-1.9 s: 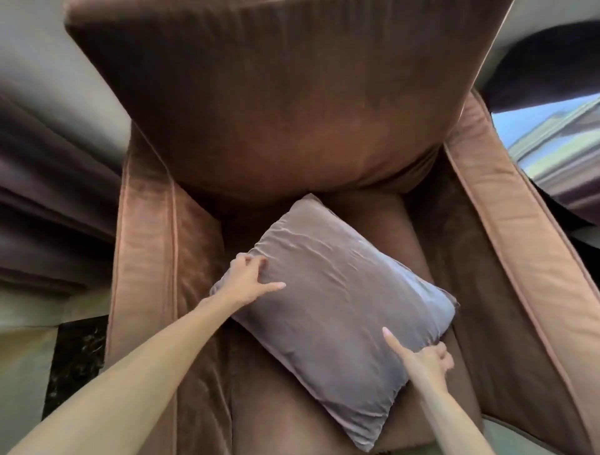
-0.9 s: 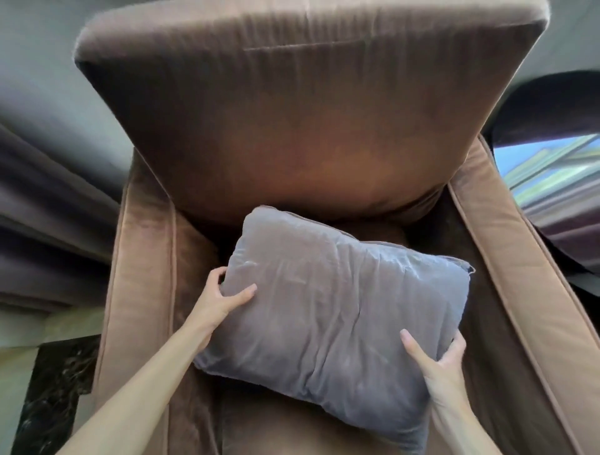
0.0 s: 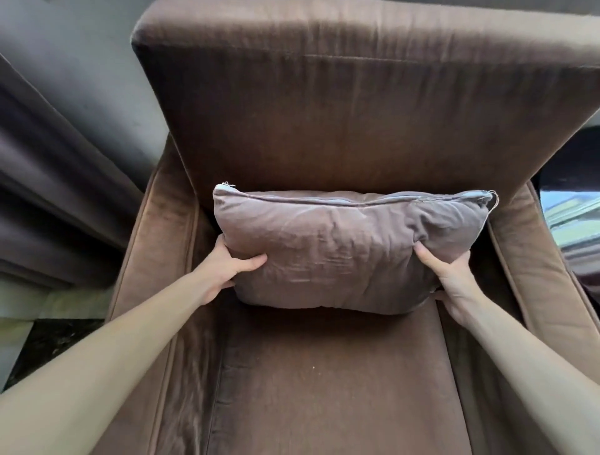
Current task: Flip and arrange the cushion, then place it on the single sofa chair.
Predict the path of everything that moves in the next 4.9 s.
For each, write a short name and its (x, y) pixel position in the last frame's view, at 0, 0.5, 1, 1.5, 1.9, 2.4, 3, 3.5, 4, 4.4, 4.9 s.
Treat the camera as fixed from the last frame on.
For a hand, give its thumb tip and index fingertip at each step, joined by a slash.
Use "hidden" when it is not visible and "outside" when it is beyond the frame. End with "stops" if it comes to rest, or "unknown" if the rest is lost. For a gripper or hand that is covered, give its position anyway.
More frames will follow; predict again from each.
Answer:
mauve velvet cushion with zipper: (342, 251) (341, 253) (348, 263) (346, 256) (327, 249) (308, 259) (307, 259) (314, 254) (322, 247) (348, 253) (356, 256)
left hand: (269, 251)/(242, 227) (238, 205)/(236, 207) (239, 206)/(238, 204) (239, 195)/(237, 188) (217, 241)/(228, 239) (233, 284)/(256, 290) (227, 295)/(250, 296) (227, 299)/(248, 309) (215, 257)/(234, 253) (244, 193)/(246, 194) (237, 186)/(241, 187)
right hand: (415, 243)/(446, 228) (464, 205)/(467, 218) (483, 215)/(489, 219) (481, 203)/(490, 203) (281, 185)/(279, 172) (217, 200)/(229, 206) (220, 189)/(233, 199) (230, 182)/(240, 193) (300, 204)/(301, 198) (448, 212)/(459, 205) (468, 204)/(472, 205)

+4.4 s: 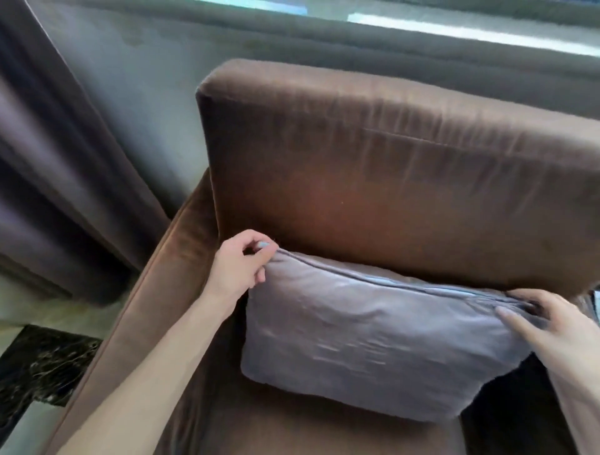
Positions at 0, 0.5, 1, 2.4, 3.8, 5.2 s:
mauve velvet cushion with zipper: (375, 338) (386, 346) (380, 339) (378, 342) (370, 332) (369, 329)
left hand: (271, 247)/(273, 249) (265, 239)/(270, 242) (355, 327)/(350, 289) (313, 336)/(313, 298) (337, 385)/(336, 373) (295, 405)/(300, 365)
right hand: (495, 310)/(507, 304) (519, 306)/(523, 307) (367, 334)/(371, 299) (426, 360)/(441, 328) (351, 390)/(349, 381) (397, 415)/(392, 394)

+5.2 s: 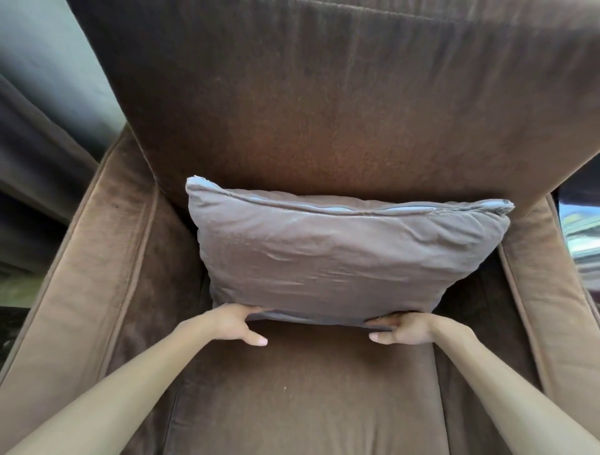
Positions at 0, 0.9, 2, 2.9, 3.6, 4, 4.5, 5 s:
mauve velvet cushion with zipper: (336, 261) (331, 264) (322, 262) (339, 288) (334, 259) (333, 257) (360, 267) (341, 268)
left hand: (266, 341)/(271, 305) (204, 184)/(205, 191) (196, 289)/(220, 295) (237, 189)/(256, 202) (511, 212)/(494, 217) (486, 191)/(486, 198) (359, 202)/(349, 190) (202, 197)/(207, 200)
right hand: (364, 336)/(363, 320) (471, 230)/(478, 224) (205, 199)/(214, 190) (452, 312)/(456, 301) (427, 333)/(428, 304) (422, 326)/(419, 319) (467, 287)/(468, 265) (491, 213)/(475, 222)

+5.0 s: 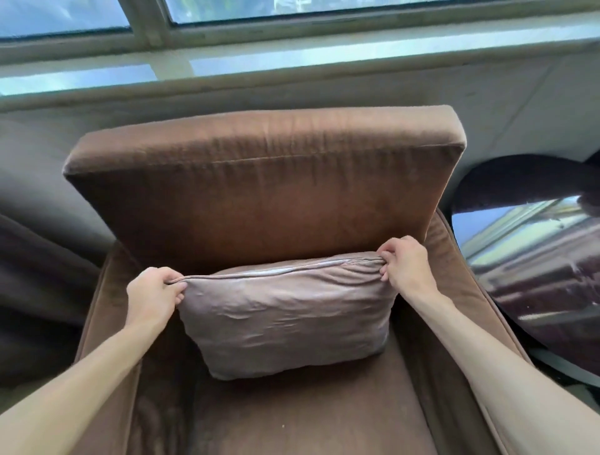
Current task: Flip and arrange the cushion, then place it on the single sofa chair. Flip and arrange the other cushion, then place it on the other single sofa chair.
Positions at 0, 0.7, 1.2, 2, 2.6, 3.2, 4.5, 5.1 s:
left hand: (181, 288)/(184, 289) (113, 312)/(120, 285) unknown
right hand: (388, 251)/(380, 259) (353, 260)/(366, 234) unknown

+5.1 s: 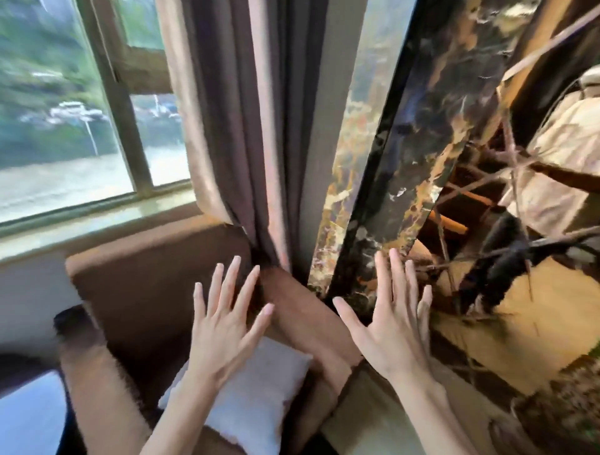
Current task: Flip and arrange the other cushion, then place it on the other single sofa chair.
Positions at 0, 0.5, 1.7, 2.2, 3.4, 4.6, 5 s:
light grey cushion: (246, 389) (246, 389) (246, 379) (243, 379) (200, 310) (199, 316) (200, 318)
left hand: (264, 305)/(253, 269) (243, 300)/(228, 283) (214, 348)/(197, 350) (206, 354)/(195, 353) (142, 319)/(138, 318) (189, 327)/(176, 297) (181, 320)/(172, 312)
right hand: (339, 297)/(380, 251) (294, 294)/(311, 270) (269, 373)/(276, 378) (274, 380)/(288, 370) (234, 281)/(241, 271) (204, 316)/(194, 289) (204, 308)/(203, 296)

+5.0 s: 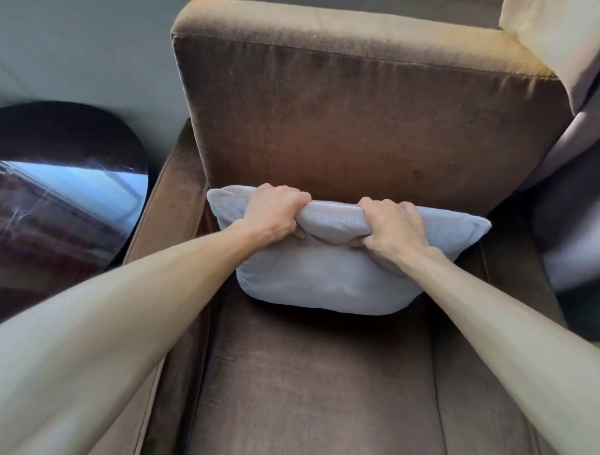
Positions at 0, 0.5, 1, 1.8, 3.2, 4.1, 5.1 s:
light grey cushion: (336, 255) (338, 255) (334, 250) (333, 251) (323, 253) (319, 246) (322, 232)
left hand: (305, 234)/(300, 211) (288, 217)/(286, 199) (232, 200)/(226, 200) (228, 199)/(229, 197) (225, 264)/(243, 265) (231, 261)/(254, 265) (224, 194)/(223, 176)
right hand: (353, 242)/(364, 220) (399, 238)/(403, 225) (452, 239)/(454, 231) (487, 241)/(474, 238) (214, 194)/(223, 200) (220, 181)/(219, 187) (321, 216)/(325, 194)

